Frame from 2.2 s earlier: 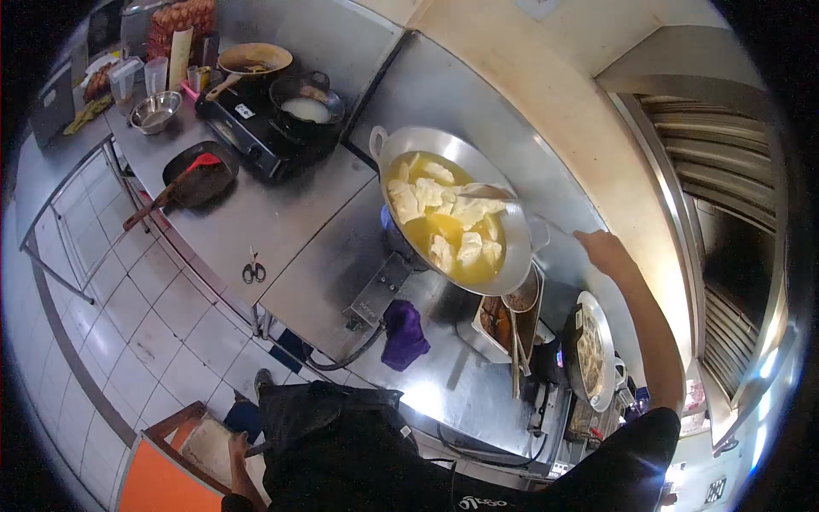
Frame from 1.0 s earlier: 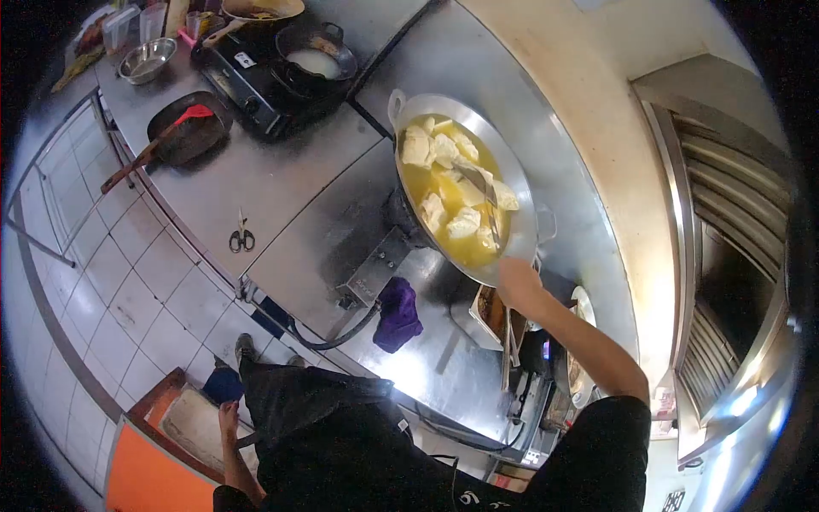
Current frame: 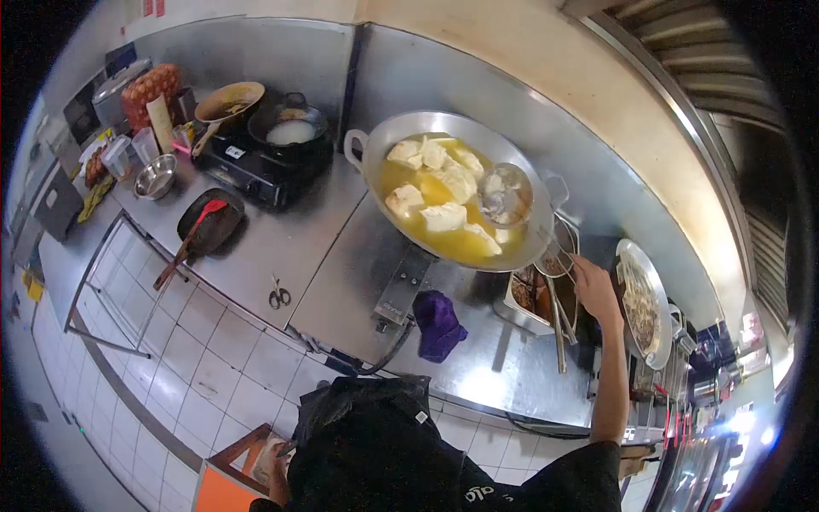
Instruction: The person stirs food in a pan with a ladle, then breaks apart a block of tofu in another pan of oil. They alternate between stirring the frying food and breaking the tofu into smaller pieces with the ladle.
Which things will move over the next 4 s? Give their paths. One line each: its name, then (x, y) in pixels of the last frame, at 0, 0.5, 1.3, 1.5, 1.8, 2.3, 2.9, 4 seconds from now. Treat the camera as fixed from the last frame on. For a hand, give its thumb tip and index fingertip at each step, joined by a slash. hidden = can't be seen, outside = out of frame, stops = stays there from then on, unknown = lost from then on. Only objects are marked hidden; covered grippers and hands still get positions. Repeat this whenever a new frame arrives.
long-handled metal skimmer ladle: (509, 202) (504, 185) (453, 177) (444, 189) (450, 188) (479, 189) (477, 184) (547, 227)
white tofu chunks: (442, 189) (448, 194) (441, 196) (443, 194) (444, 196) (444, 198) (443, 191) (473, 194)
left hand: (288, 441)/(287, 442) (292, 425)/(294, 427) (303, 444)/(307, 447) (303, 451)/(303, 451) (297, 447)/(296, 449) (296, 427)/(294, 428) (286, 437)/(287, 426) (413, 447)/(405, 438)
right hand: (580, 269)/(574, 258) (575, 251)/(571, 238) (526, 223)/(522, 217) (495, 246)/(491, 231) (524, 251)/(515, 226) (549, 267)/(548, 248) (542, 271)/(544, 248) (570, 288)/(573, 279)

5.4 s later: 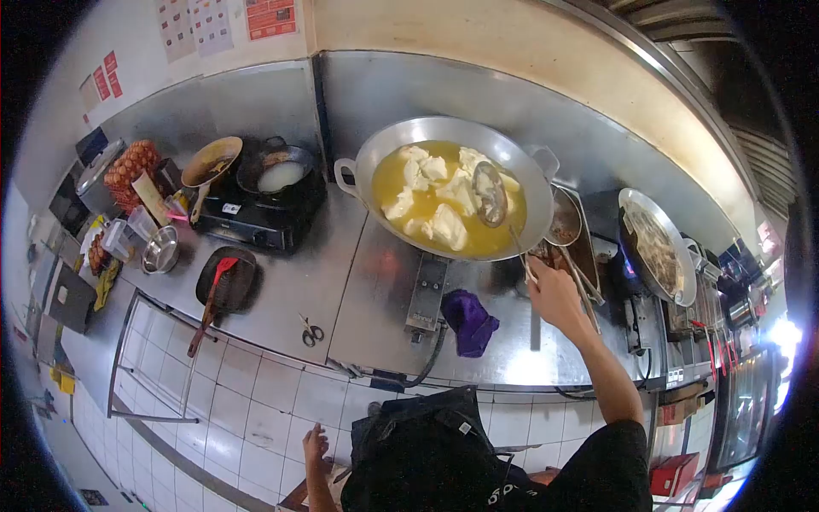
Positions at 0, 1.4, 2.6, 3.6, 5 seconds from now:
long-handled metal skimmer ladle: (493, 198) (433, 215) (557, 212) (505, 205) (591, 197)
white tofu chunks: (445, 192) (460, 194) (534, 216) (473, 198) (542, 213)
left hand: (318, 424)/(325, 431) (347, 453)/(349, 454) (399, 427)/(395, 426) (370, 468)/(369, 465) (488, 445)/(481, 446)
right hand: (535, 282)/(534, 260) (512, 297)/(506, 279) (564, 301)/(561, 298) (538, 312)/(534, 317) (625, 265)/(621, 262)

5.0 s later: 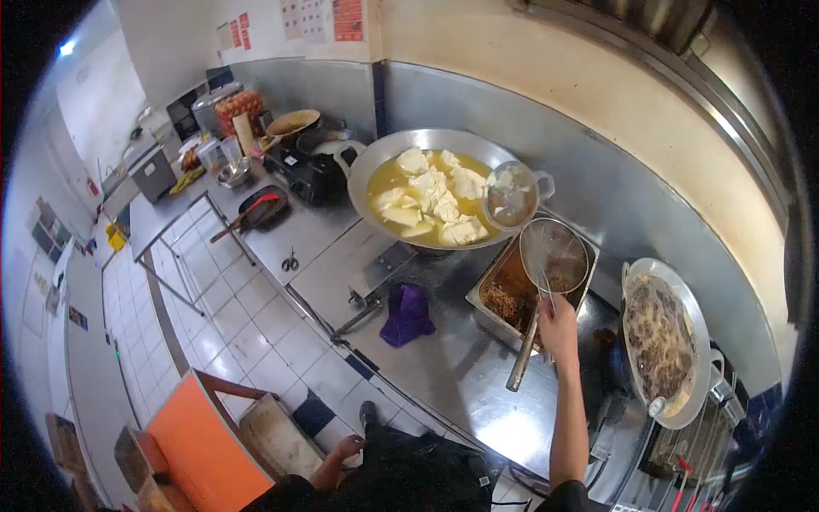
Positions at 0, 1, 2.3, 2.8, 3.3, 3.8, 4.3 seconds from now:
long-handled metal skimmer ladle: (512, 201) (427, 192) (431, 149) (423, 193) (446, 150) (432, 154) (425, 152)
white tofu chunks: (433, 196) (417, 203) (387, 168) (371, 167) (381, 168) (411, 178) (410, 179)
left hand: (367, 441)/(365, 440) (351, 451)/(353, 455) (305, 395)/(310, 393) (309, 406)/(310, 403) (289, 391)/(292, 398) (298, 406)/(298, 412) (297, 408)/(297, 408)
right hand: (547, 301)/(546, 297) (511, 280)/(505, 265) (500, 220)/(487, 196) (504, 247)/(486, 226) (520, 206)/(510, 193) (479, 191)/(478, 189) (474, 180)/(475, 182)

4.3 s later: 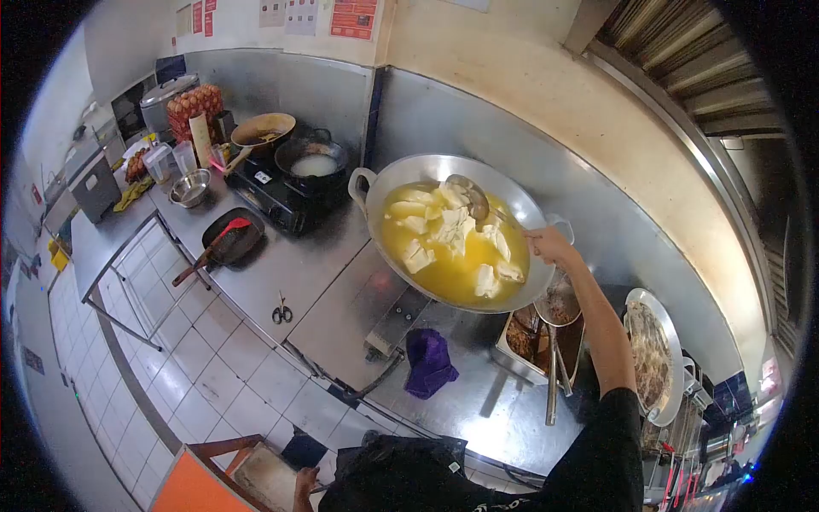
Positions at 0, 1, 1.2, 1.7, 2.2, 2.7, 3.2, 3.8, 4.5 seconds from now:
long-handled metal skimmer ladle: (471, 201) (500, 201) (473, 218) (469, 235) (497, 238) (470, 260) (452, 234) (505, 188) (508, 227)
left hand: (318, 469)/(316, 467) (325, 470)/(320, 467) (308, 451)/(312, 456) (325, 463)/(322, 461) (316, 450)/(316, 455) (319, 458)/(316, 458) (315, 462)/(317, 464) (321, 466)/(319, 467) (327, 470)/(327, 475)
right hand: (529, 242)/(524, 241) (584, 261)/(572, 247) (546, 287)/(534, 273) (543, 326)/(529, 304) (579, 319)/(572, 304) (567, 343)/(554, 327) (524, 300)/(513, 283) (585, 254)/(577, 242) (544, 269)/(545, 268)

